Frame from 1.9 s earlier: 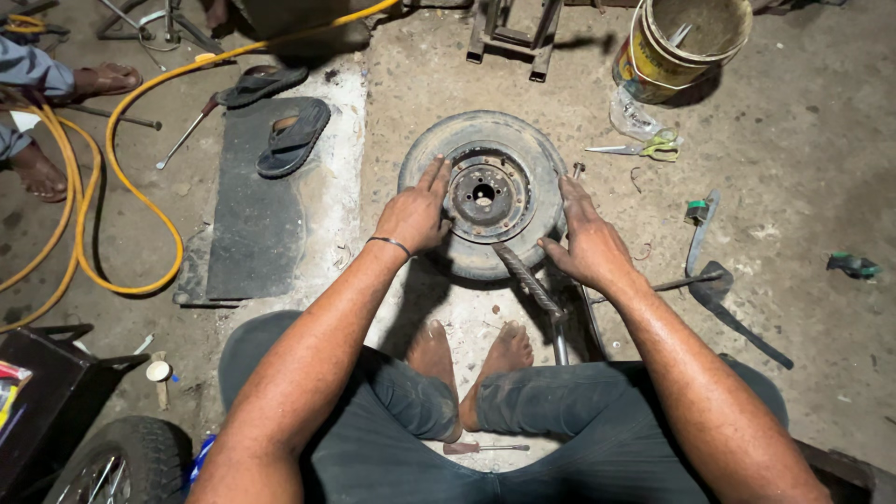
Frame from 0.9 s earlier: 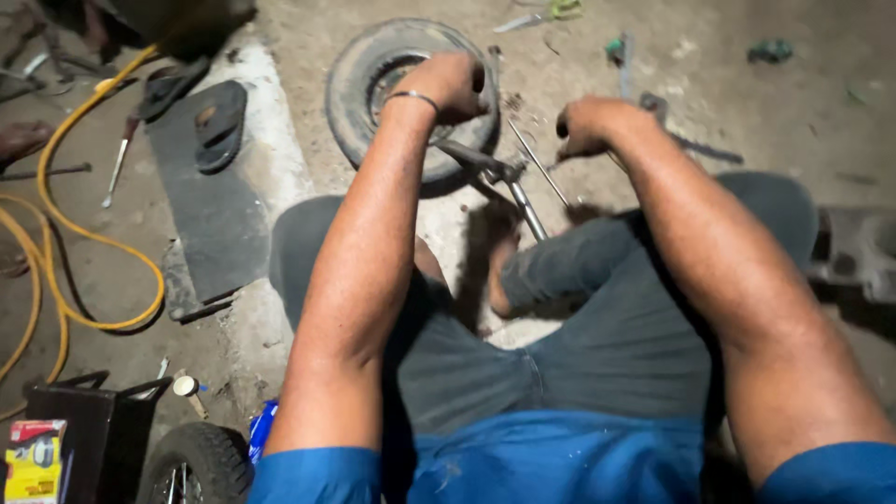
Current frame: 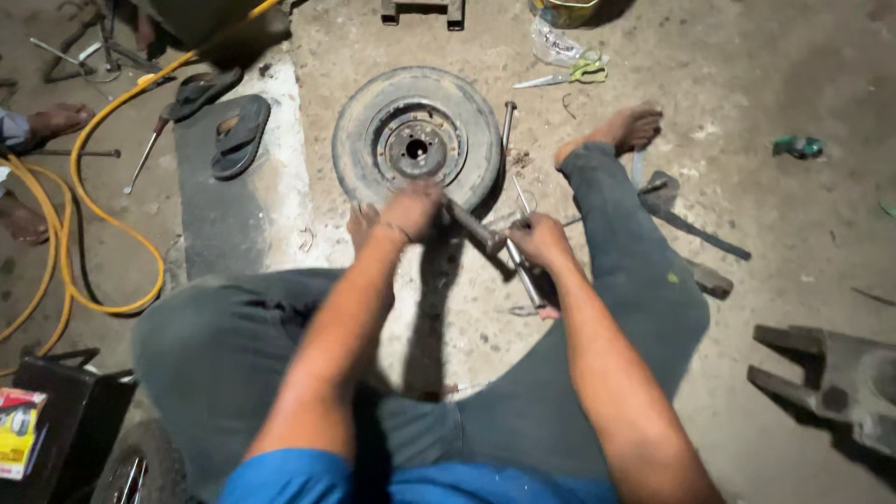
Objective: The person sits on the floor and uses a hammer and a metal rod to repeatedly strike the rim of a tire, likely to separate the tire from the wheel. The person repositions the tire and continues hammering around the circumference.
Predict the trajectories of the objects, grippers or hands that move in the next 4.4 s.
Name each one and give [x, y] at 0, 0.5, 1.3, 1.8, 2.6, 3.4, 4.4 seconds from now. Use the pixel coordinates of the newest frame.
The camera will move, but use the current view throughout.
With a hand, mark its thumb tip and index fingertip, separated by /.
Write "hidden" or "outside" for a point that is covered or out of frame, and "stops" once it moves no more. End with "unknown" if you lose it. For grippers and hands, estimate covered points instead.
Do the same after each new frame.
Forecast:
small tire on steel rim: [417, 146] [417, 146] [417, 146] [417, 146] [417, 146] [413, 147] [363, 135]
steel-handled hammer: [518, 263] [510, 247] [549, 261] [533, 263] [529, 225] [529, 284] [529, 284]
ribbed rebar chisel: [470, 224] [489, 207] [471, 218] [457, 223] [429, 221] [544, 211] [541, 216]
left hand: [433, 206]/[444, 185] [490, 220]/[486, 208] [475, 230]/[476, 214] [458, 228]/[465, 215] [457, 237]/[456, 236] [443, 213]/[442, 164] [269, 90]/[290, 103]
right hand: [502, 230]/[515, 225] [507, 253]/[513, 246] [537, 237]/[545, 254] [514, 247]/[523, 259] [509, 227]/[509, 229] [539, 192]/[533, 217] [540, 203]/[532, 225]

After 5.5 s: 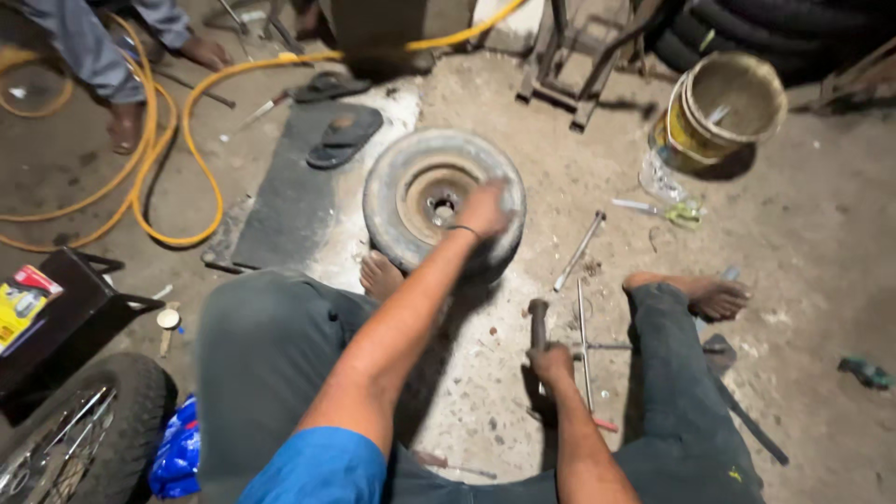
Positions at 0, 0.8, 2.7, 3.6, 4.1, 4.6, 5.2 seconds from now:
steel-handled hammer: [543, 385] [564, 381] [564, 385] [574, 338] [579, 293] [570, 311] [594, 311]
ribbed rebar chisel: [539, 343] [518, 376] stops
smooth metal rod with head: [580, 251] [580, 251] hidden [530, 243] [530, 245] [521, 253] [514, 261]
left hand: [522, 208]/[513, 170] [483, 183]/[487, 143] [558, 226]/[545, 227] [543, 225]/[531, 240] [546, 229]/[534, 242] [550, 240]/[532, 253] [544, 256]/[530, 263]
right hand: [522, 345]/[534, 347] [546, 315]/[553, 327] [580, 327]/[585, 328] [570, 325]/[568, 340] [576, 283]/[570, 303] [548, 302]/[548, 324] [571, 309]/[576, 317]

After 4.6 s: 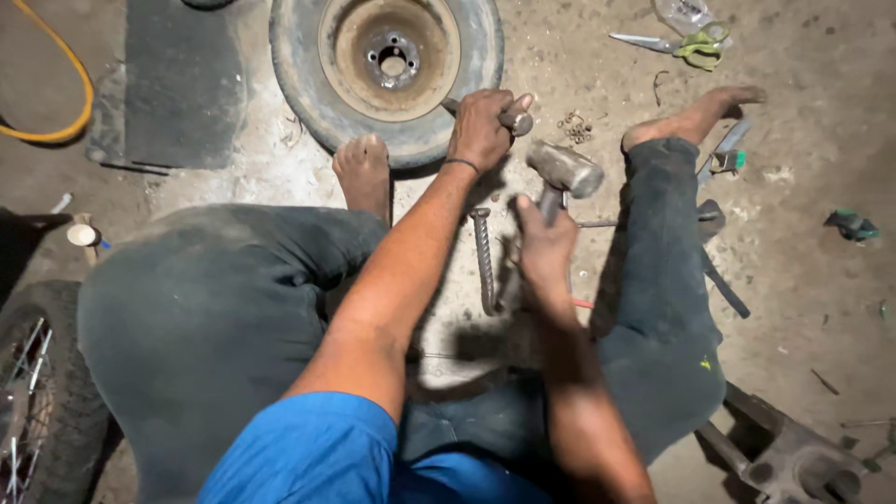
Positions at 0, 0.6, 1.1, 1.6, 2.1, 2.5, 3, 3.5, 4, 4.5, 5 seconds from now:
small tire on steel rim: [389, 62] [389, 62] [389, 62] [389, 62] [389, 62] [389, 62] [389, 62] [389, 62] [389, 62] [389, 62] [391, 43]
steel-handled hammer: [552, 203] [581, 203] [603, 209] [557, 207] [554, 207] [770, 238] [549, 210] [544, 210] [703, 237] [771, 234] [560, 192]
smooth metal rod with head: [490, 115] [481, 125] [486, 127] [472, 126] [472, 126] [468, 160] [468, 142] [463, 137] [464, 144] [453, 149] [445, 145]
left hand: [528, 101]/[504, 120] [520, 122]/[502, 132] [526, 132]/[519, 135] [515, 137]/[511, 138] [515, 133]/[511, 134] [510, 184]/[501, 182] [521, 147]/[516, 147] [516, 158]/[509, 150] [505, 157]/[505, 156] [491, 169]/[492, 167] [436, 155]/[424, 94]
right hand: [524, 188]/[524, 215] [552, 197]/[557, 204] [586, 188]/[575, 200] [531, 184]/[535, 199] [536, 179]/[542, 191] [751, 215]/[739, 234] [524, 212]/[530, 221] [520, 192]/[523, 204] [683, 189]/[679, 205] [775, 198]/[761, 210] [536, 186]/[540, 199]

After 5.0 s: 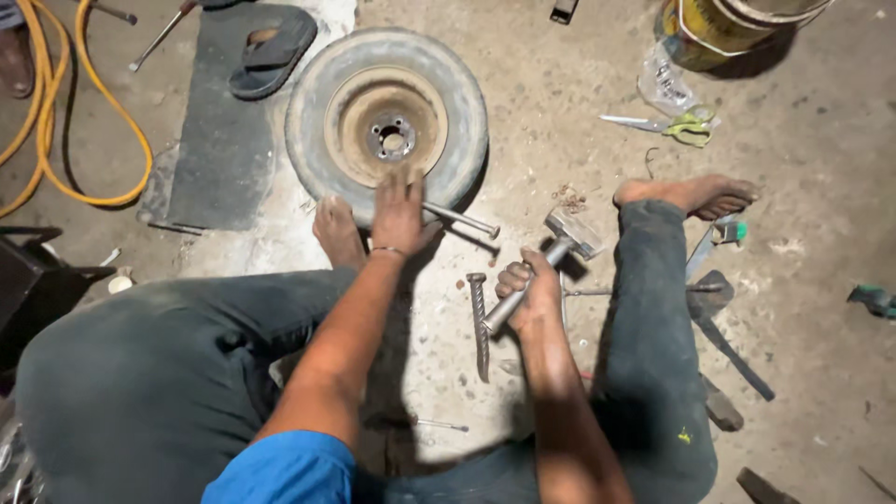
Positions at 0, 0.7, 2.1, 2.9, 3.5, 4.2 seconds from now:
small tire on steel rim: [388, 130] [401, 140] [401, 140] [401, 140] [399, 155] [401, 138]
steel-handled hammer: [549, 260] [612, 260] [526, 273] [533, 279] [606, 268] [623, 266]
smooth metal rod with head: [448, 214] [492, 177] [462, 218] [457, 213] [507, 174] [484, 203]
left hand: [435, 224]/[423, 171] [547, 187]/[540, 181] [500, 230]/[497, 225] [481, 232]/[486, 204] [496, 181]/[475, 154] [520, 214]/[519, 209]
right hand: [529, 254]/[533, 266] [593, 243]/[592, 260] [508, 263]/[512, 275] [510, 274]/[507, 281] [581, 265]/[578, 273] [593, 274]/[599, 279]

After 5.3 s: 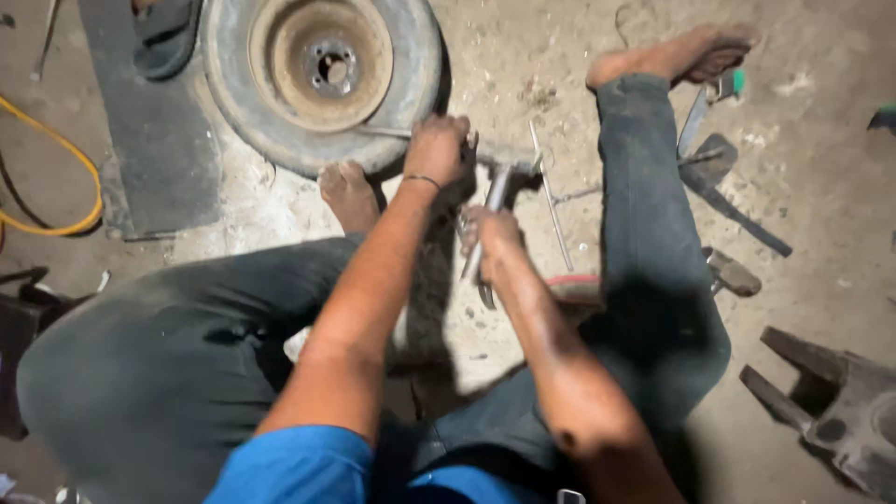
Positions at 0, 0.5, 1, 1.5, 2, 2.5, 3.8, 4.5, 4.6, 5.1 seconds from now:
steel-handled hammer: [496, 199] [586, 152] [662, 166] [850, 171] [560, 150] [667, 185] [523, 174] [629, 153] [772, 165] [584, 166]
smooth metal rod with head: [417, 134] [430, 113] [452, 112] [435, 127] [418, 121] [447, 82] [439, 118] [431, 135] [432, 136] [421, 143]
left hand: [466, 149]/[461, 139] [433, 129]/[377, 92] [499, 112]/[493, 106] [487, 137]/[486, 131] [423, 139]/[387, 80] [441, 106]/[383, 69] [470, 116]/[473, 108] [470, 146]/[462, 140] [470, 146]/[465, 140] [460, 152]/[454, 149]
right hand: [463, 197]/[469, 204] [555, 156]/[559, 167] [615, 126]/[613, 137] [811, 138]/[800, 135] [519, 173]/[525, 177] [644, 162]/[638, 175] [505, 177]/[507, 185] [606, 151]/[617, 145] [763, 127]/[773, 126] [570, 163]/[570, 173]

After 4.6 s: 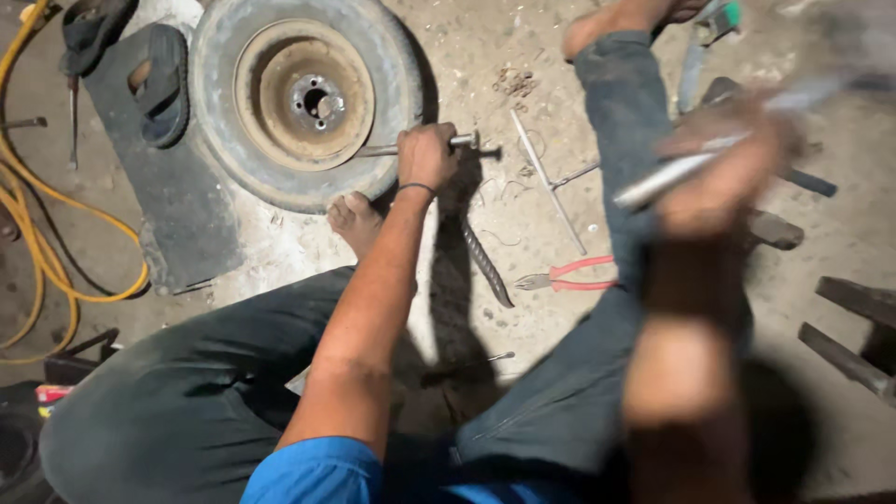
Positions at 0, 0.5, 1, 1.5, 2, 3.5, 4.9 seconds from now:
steel-handled hammer: [770, 112] [573, 147] [487, 190] [566, 136] [506, 148] [784, 121] [533, 201]
smooth metal rod with head: [417, 146] [409, 154] [395, 152] [418, 99] [408, 137] [426, 103] [407, 163]
left hand: [458, 146]/[451, 142] [449, 155]/[443, 153] [423, 162]/[406, 126] [423, 118]/[361, 101] [467, 117]/[462, 109] [465, 106]/[446, 86] [453, 171]/[448, 169]
right hand: [751, 72]/[765, 68] [557, 146]/[559, 157] [459, 198]/[461, 204] [535, 143]/[538, 156] [488, 153]/[500, 157] [716, 108]/[707, 125] [516, 158]/[523, 166]

